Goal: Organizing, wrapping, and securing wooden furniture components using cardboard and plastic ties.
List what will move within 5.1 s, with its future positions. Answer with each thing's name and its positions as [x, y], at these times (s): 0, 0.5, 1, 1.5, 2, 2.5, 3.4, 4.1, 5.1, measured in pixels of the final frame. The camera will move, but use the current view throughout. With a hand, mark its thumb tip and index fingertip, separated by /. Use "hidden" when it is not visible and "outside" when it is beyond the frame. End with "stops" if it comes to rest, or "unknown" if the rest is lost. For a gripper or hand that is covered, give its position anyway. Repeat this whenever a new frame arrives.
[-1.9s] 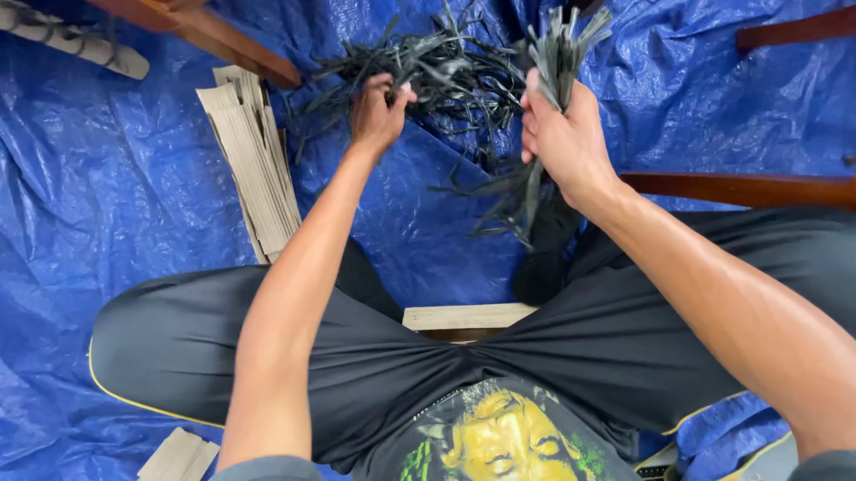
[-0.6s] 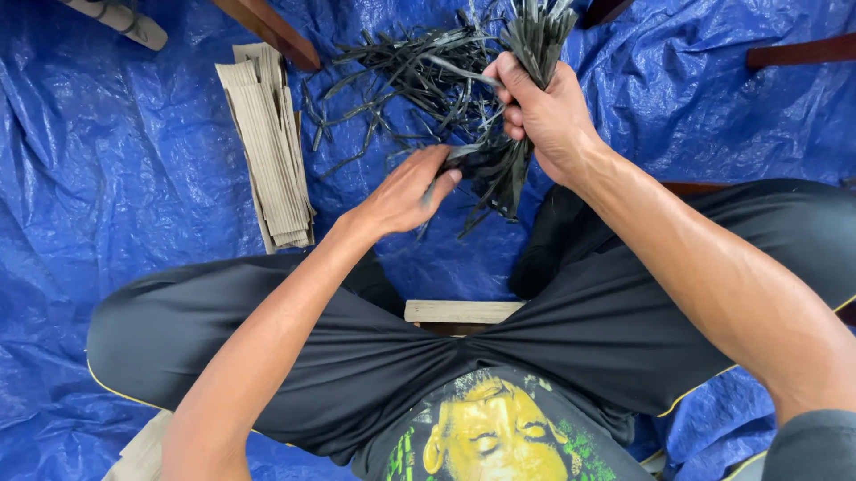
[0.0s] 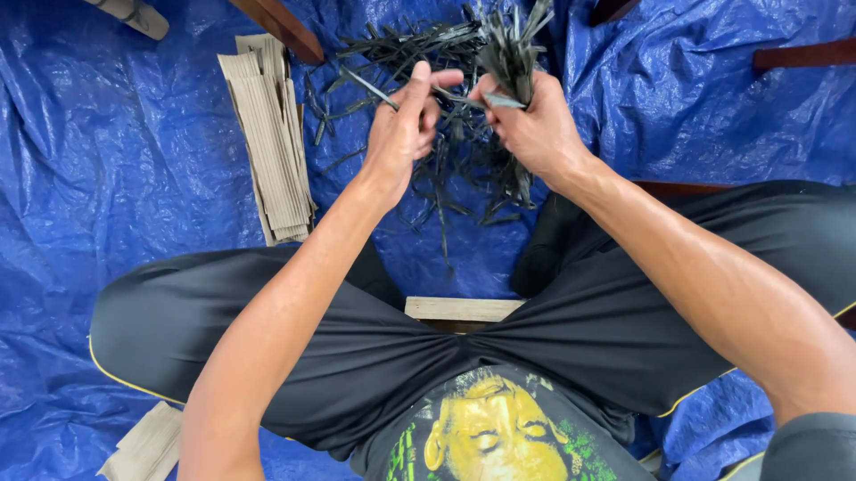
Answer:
large bundle of black plastic ties: [512, 87] [556, 67] [569, 59] [568, 55] [566, 56] [543, 68] [525, 78] [501, 91] [606, 60]
long black plastic tie: [401, 102] [409, 55] [424, 57] [333, 14] [421, 52] [460, 97] [466, 124] hidden hidden
left hand: [420, 70]/[460, 83] [444, 60]/[455, 69] [430, 63]/[438, 54] [305, 0]/outside [446, 78]/[451, 63] [485, 92]/[476, 101] [503, 143]/[497, 143] [479, 117]/[479, 131] [447, 205]/[447, 202]
right hand: [486, 88]/[479, 99] [519, 53]/[514, 71] [529, 42]/[516, 64] [542, 35]/[531, 53] [534, 29]/[515, 53] [510, 54]/[495, 61] [499, 65]/[489, 87] [469, 100]/[474, 99] [582, 18]/[568, 40]

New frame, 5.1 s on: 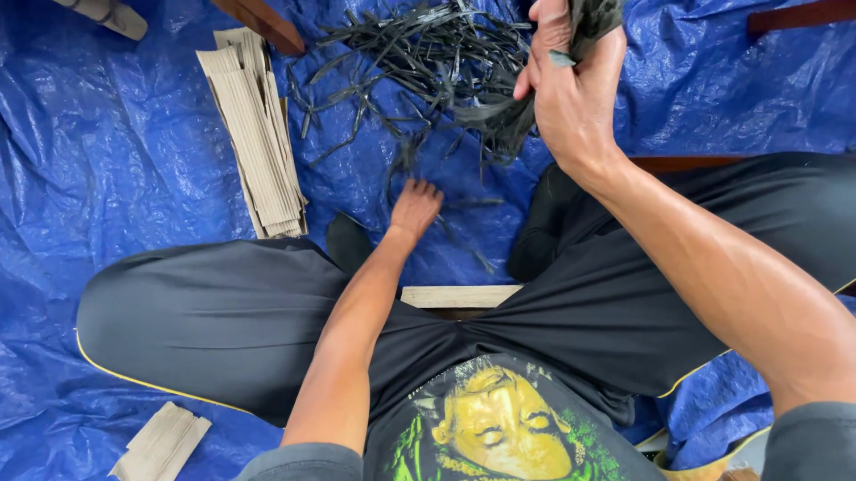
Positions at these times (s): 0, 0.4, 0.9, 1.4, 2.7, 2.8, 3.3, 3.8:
large bundle of black plastic ties: [575, 47] [540, 61] [532, 63] [533, 57] [557, 71] [550, 72] [532, 78] [526, 78]
long black plastic tie: [448, 220] [388, 91] [462, 91] [490, 118] hidden hidden hidden hidden
left hand: [432, 201]/[432, 198] [392, 81]/[408, 105] [472, 96]/[476, 113] [494, 123]/[494, 121] [418, 185]/[400, 169] [423, 203]/[403, 188] [425, 100]/[422, 105] [483, 131]/[471, 133]
right hand: [547, 4]/[536, 28] [500, 33]/[517, 56] [508, 25]/[486, 44] [493, 43]/[508, 63] outside/[556, 26] [523, 1]/[536, 37] [494, 42]/[510, 76] [525, 19]/[494, 40]

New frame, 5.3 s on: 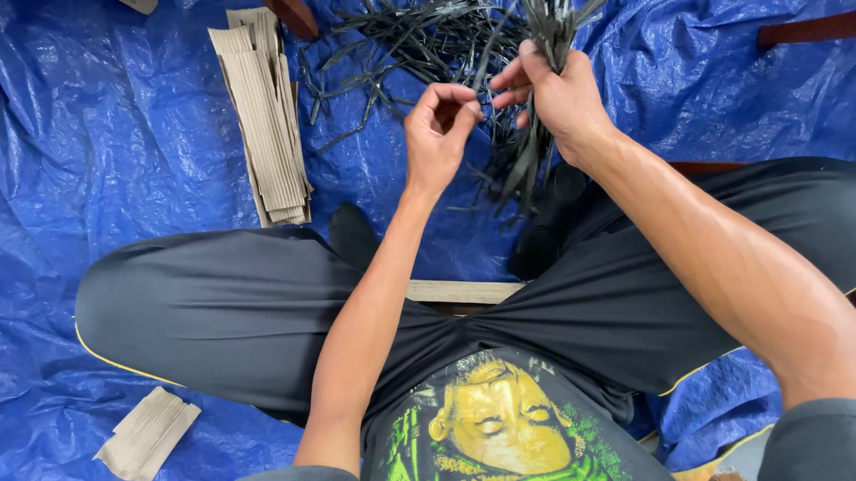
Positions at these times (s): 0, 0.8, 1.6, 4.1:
large bundle of black plastic ties: [546, 73] [566, 53] [515, 62] hidden
left hand: [473, 103]/[468, 95] [446, 124]/[446, 113] [364, 146]/[360, 141] outside
right hand: [526, 41]/[511, 76] [551, 12]/[538, 41] [481, 64]/[499, 67] unknown

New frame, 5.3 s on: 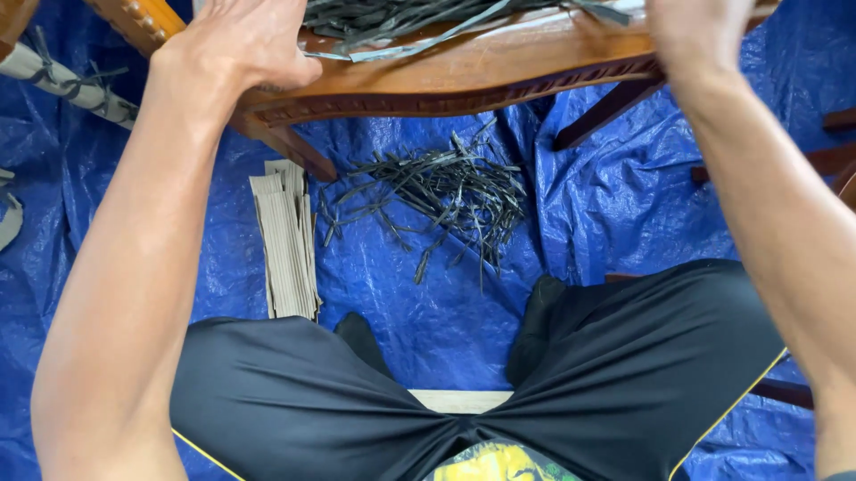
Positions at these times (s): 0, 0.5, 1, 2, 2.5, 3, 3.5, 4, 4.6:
large bundle of black plastic ties: [401, 16] [394, 17] [383, 18] hidden hidden hidden hidden hidden hidden
small bundle of black plastic ties: hidden hidden hidden [485, 181] [444, 157] [422, 154] [456, 181] [485, 153] [516, 161]
right hand: outside [504, 87]/[503, 58] [418, 72]/[426, 27] [505, 180]/[512, 174] [467, 169]/[469, 182] [466, 144]/[471, 169] [455, 188]/[471, 184] [476, 151]/[474, 160] [515, 123]/[503, 142]

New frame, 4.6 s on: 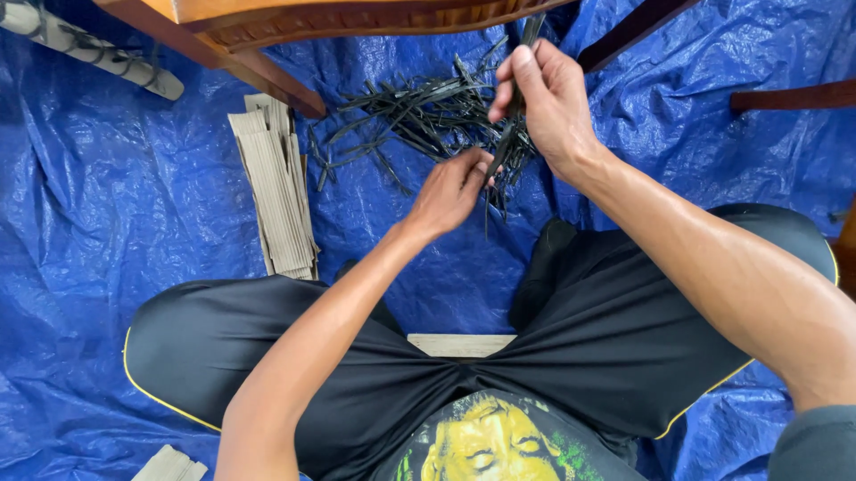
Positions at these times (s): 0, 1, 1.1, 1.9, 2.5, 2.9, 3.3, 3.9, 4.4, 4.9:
small bundle of black plastic ties: [516, 100] [519, 50] [520, 55] [486, 89] [476, 108] [471, 117] [476, 130] [444, 104] [452, 114] [463, 114]
left hand: [485, 160]/[492, 168] [490, 91]/[486, 73] [502, 92]/[490, 76] [373, 132]/[357, 120] [374, 147]/[374, 141] [418, 166]/[423, 164] [449, 154]/[449, 158] [412, 89]/[399, 68] [439, 100]/[444, 89] [426, 91]/[433, 84]
right hand: [515, 53]/[502, 78] [516, 55]/[512, 66] [508, 58]/[517, 70] [483, 97]/[499, 104] [466, 120]/[483, 119] [490, 131]/[474, 115] [458, 112]/[466, 134] [454, 101]/[460, 124] [453, 109]/[456, 122] [464, 114]/[462, 124]

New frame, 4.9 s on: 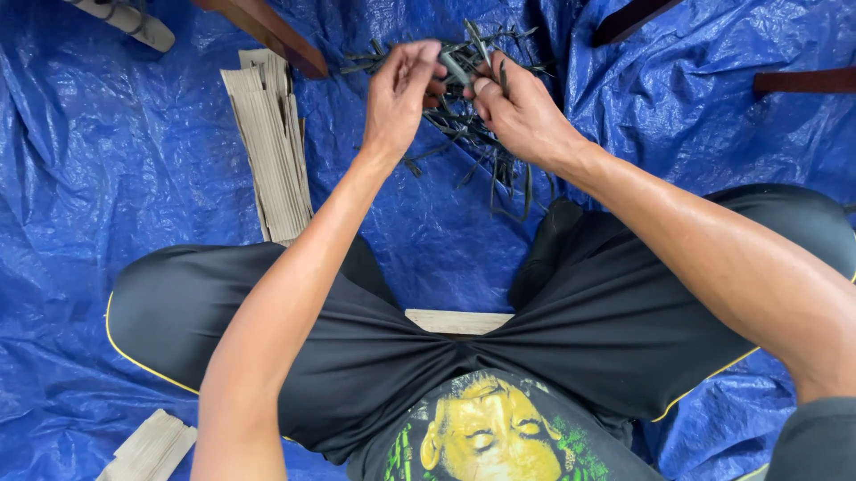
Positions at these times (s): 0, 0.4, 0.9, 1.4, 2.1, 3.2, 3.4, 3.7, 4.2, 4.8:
small bundle of black plastic ties: [475, 80] [518, 67] [521, 68] [550, 66] [574, 47] [531, 97] [537, 76] [538, 84] [494, 111] [525, 90]
black plastic tie: hidden hidden hidden hidden hidden [495, 65] [515, 101] hidden hidden hidden
left hand: [436, 55]/[443, 47] [453, 178]/[449, 157] [457, 91]/[458, 82] [504, 159]/[507, 156] [442, 126]/[441, 121] [467, 90]/[464, 76] [491, 149]/[491, 140] [484, 153]/[486, 133] [476, 63]/[478, 50] [499, 62]/[503, 56]
right hand: [475, 80]/[473, 92] [487, 64]/[500, 73] [499, 61]/[492, 105] [548, 17]/[515, 48] [557, 15]/[555, 60] [513, 70]/[487, 102] [530, 39]/[493, 57] [531, 35]/[509, 67] [479, 106]/[470, 139] [508, 72]/[489, 96]

